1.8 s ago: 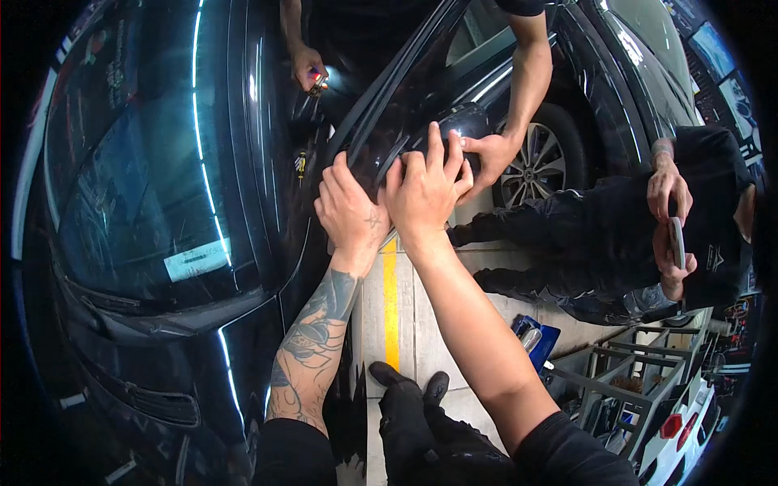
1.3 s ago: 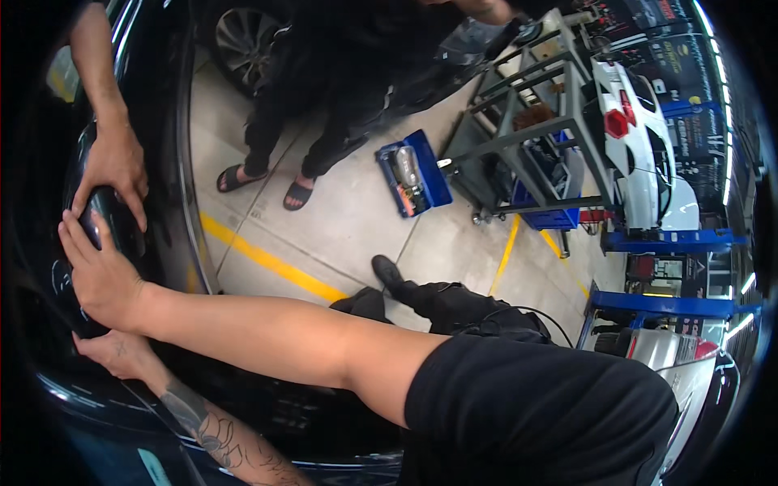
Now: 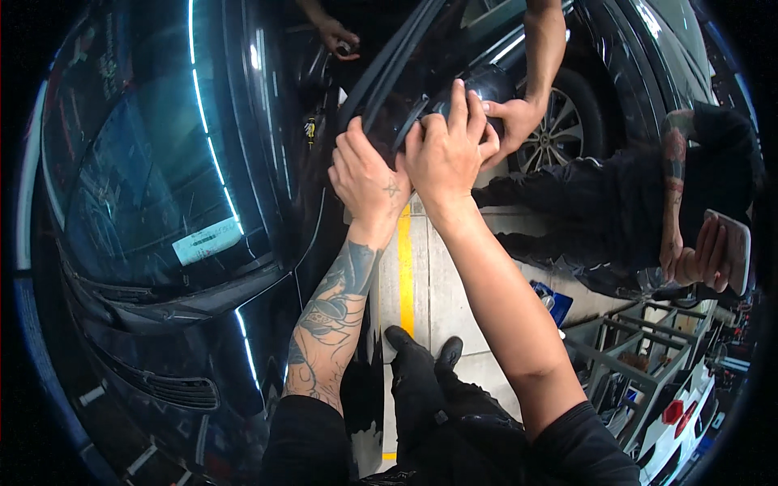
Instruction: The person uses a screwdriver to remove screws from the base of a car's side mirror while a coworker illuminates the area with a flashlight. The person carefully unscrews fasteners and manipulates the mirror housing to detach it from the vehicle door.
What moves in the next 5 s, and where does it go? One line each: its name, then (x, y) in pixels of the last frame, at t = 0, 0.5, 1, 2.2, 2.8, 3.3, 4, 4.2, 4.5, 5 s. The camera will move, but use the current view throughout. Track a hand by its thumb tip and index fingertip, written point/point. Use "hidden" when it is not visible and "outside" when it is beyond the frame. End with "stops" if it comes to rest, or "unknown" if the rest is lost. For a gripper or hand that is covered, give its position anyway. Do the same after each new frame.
black car side mirror: (479, 97) (475, 99) (478, 100) (476, 97) (480, 94) (482, 94) (469, 122) (467, 120) (467, 119) (456, 118)
left hand: (398, 151)/(362, 118) (399, 151)/(360, 118) (401, 149)/(363, 116) (400, 150)/(364, 117) (398, 150)/(362, 115) (394, 147)/(357, 116) (391, 140)/(346, 113) (386, 141)/(339, 112) stops
right hand: (421, 127)/(432, 124) (423, 123)/(436, 118) (426, 122)/(436, 117) (424, 122)/(435, 118) (425, 122)/(435, 113) (418, 126)/(429, 123) (411, 120)/(422, 108) (403, 118)/(414, 108) (407, 116)/(417, 110) (392, 116)/(407, 105)

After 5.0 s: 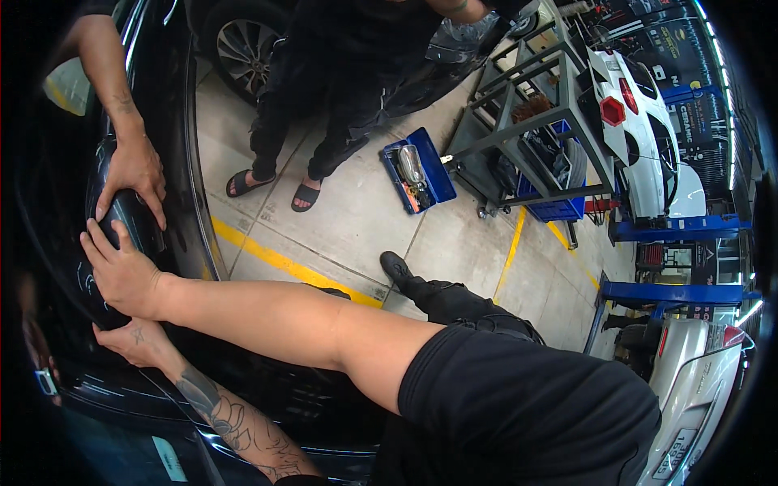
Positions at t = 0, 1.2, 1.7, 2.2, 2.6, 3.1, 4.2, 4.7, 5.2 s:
black car side mirror: (125, 213) (116, 205) (111, 193) (102, 189) (104, 199) stops
right hand: (102, 285)/(99, 262) (112, 280)/(109, 264) (114, 269)/(114, 261) (113, 271)/(116, 260) (118, 269)/(118, 258) (115, 266)/(115, 255) (114, 268)/(115, 254) (113, 266)/(113, 253) (118, 255)/(116, 248)

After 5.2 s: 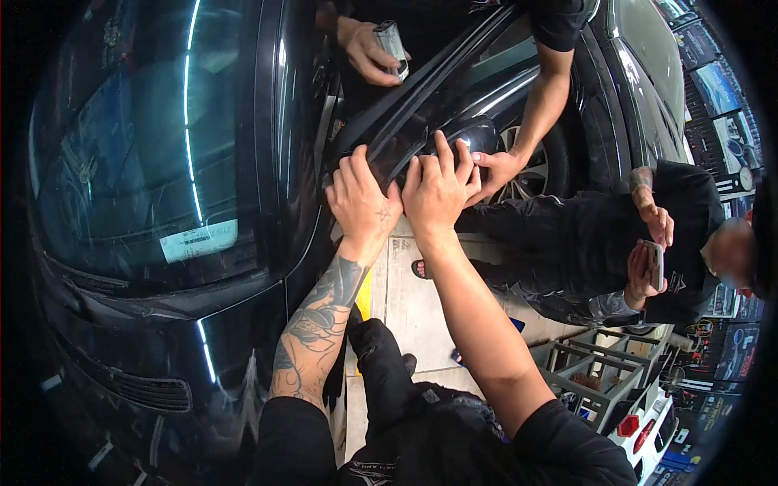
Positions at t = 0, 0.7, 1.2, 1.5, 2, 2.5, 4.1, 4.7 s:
black car side mirror: (468, 143) (458, 154) (433, 188) (433, 181) (447, 163) (445, 173) (446, 169) (452, 158)
left hand: (389, 181)/(365, 147) (390, 184)/(360, 149) (362, 210)/(336, 179) (370, 202)/(341, 177) (375, 197)/(347, 169) (379, 196)/(349, 171) (383, 187)/(348, 155) (382, 181)/(350, 148)
right hand: (417, 163)/(423, 161) (481, 172)/(483, 162) (327, 43)/(325, 45) (325, 113)/(327, 117) (318, 123)/(316, 125) (330, 134)/(332, 132) (416, 104)/(417, 102) (368, 54)/(368, 51)

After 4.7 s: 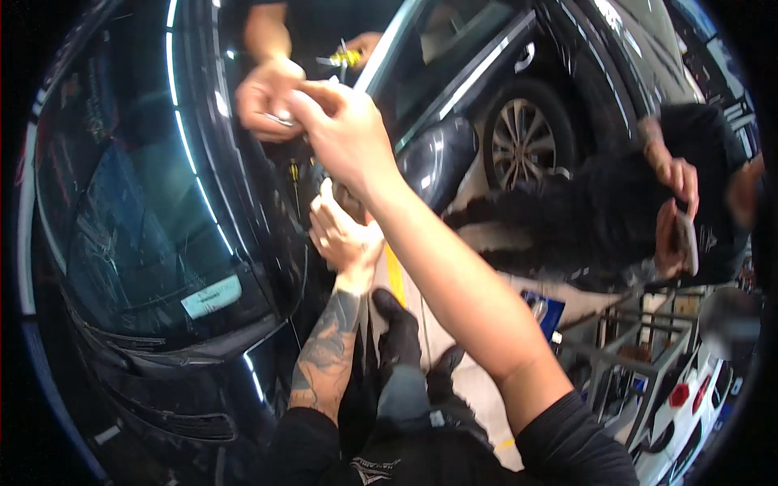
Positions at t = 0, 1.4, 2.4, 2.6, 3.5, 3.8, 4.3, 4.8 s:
black car side mirror: (435, 164) (429, 172) (428, 167) (428, 168) (433, 168) (430, 172) (449, 177) (442, 184)
silver L-shaped hex key: (283, 119) (406, 210) (408, 210) (407, 209) (417, 205) (511, 144) (506, 115) (505, 113)
left hand: (371, 203)/(330, 180) (369, 205)/(329, 181) (368, 204)/(326, 181) (369, 204)/(328, 181) (370, 205)/(330, 183) (369, 211)/(331, 184) (368, 212)/(332, 186) (365, 228)/(354, 213)
right hand: (304, 95)/(309, 88) (409, 220)/(414, 215) (410, 215)/(415, 215) (409, 216)/(415, 216) (422, 220)/(427, 210) (502, 167)/(485, 158) (506, 129)/(491, 139) (505, 129)/(483, 137)

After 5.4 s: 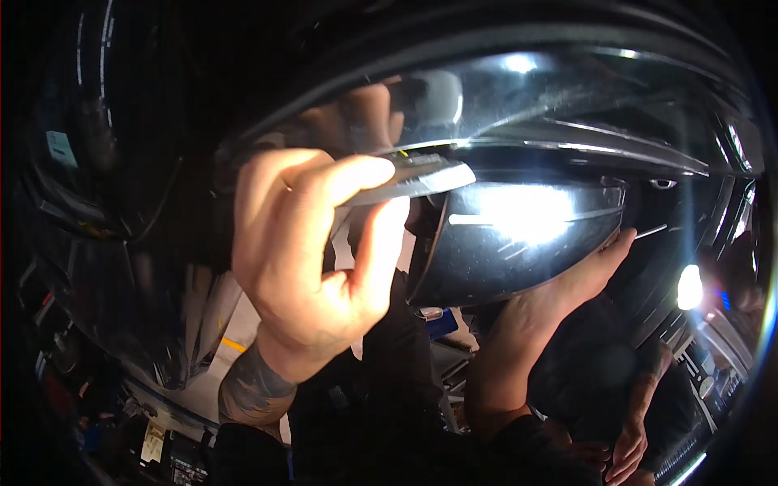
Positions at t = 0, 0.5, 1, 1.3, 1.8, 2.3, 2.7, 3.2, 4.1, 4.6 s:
black car side mirror: (511, 237) (526, 227) (526, 231) (526, 227) (526, 242) (525, 250) (531, 252) (534, 238) (527, 234) (526, 230)
silver L-shaped hex key: (648, 232) (645, 235) (643, 238) (642, 239) (642, 246) (645, 244) (647, 242) (648, 240) (660, 228) (664, 221)
left hand: (376, 195)/(369, 168) (390, 219)/(394, 182) (385, 211)/(407, 184) (397, 220)/(405, 200) (386, 239)/(386, 202) (374, 237)/(380, 210) (384, 237)/(385, 208) (392, 212)/(416, 177) (404, 181)/(397, 168) (400, 187)/(364, 159)
right hand: (629, 236)/(601, 203) (620, 232)/(599, 196) (612, 251)/(606, 230) (621, 254)/(608, 208) (609, 262)/(593, 227) (578, 262)/(618, 245) (581, 257)/(620, 242) (622, 251)/(601, 213) (660, 247)/(637, 218) (528, 244)/(561, 186)

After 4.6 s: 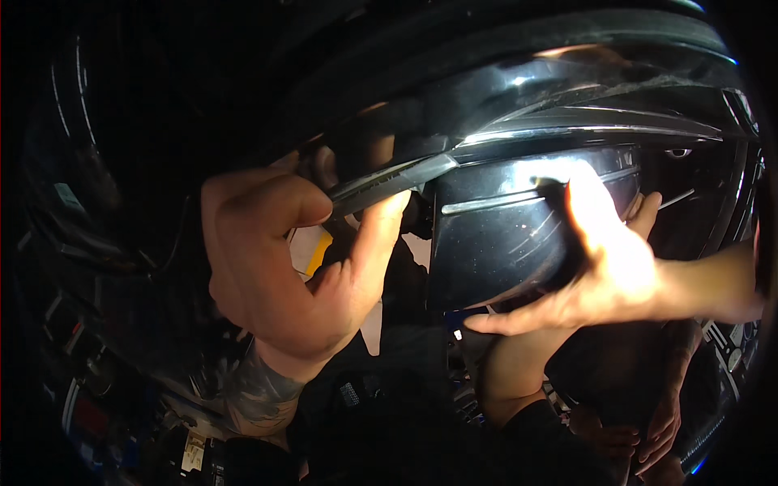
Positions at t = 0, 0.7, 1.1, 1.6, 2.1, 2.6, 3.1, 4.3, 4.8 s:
black car side mirror: (517, 225) (497, 243) (489, 228) (492, 210) (488, 207) (472, 199) (453, 195) hidden (550, 147)
silver L-shaped hex key: (675, 199) (608, 431) (422, 272) (438, 273) (424, 268) (421, 260) (543, 209) outside outside
left hand: (379, 197)/(323, 183) (418, 149)/(435, 14) (421, 154)/(536, 126) (417, 147)/(442, 127) (406, 147)/(410, 128) (389, 142)/(375, 118) (373, 145)/(369, 96) (479, 167)/(531, 140) (386, 139)/(395, 96)
right hand: (527, 236)/(562, 168) (565, 385)/(563, 362) (408, 327)/(417, 316) (430, 295)/(445, 297) (418, 286)/(434, 286) (420, 295)/(410, 280) (534, 313)/(488, 285) (320, 4)/(320, 9) outside

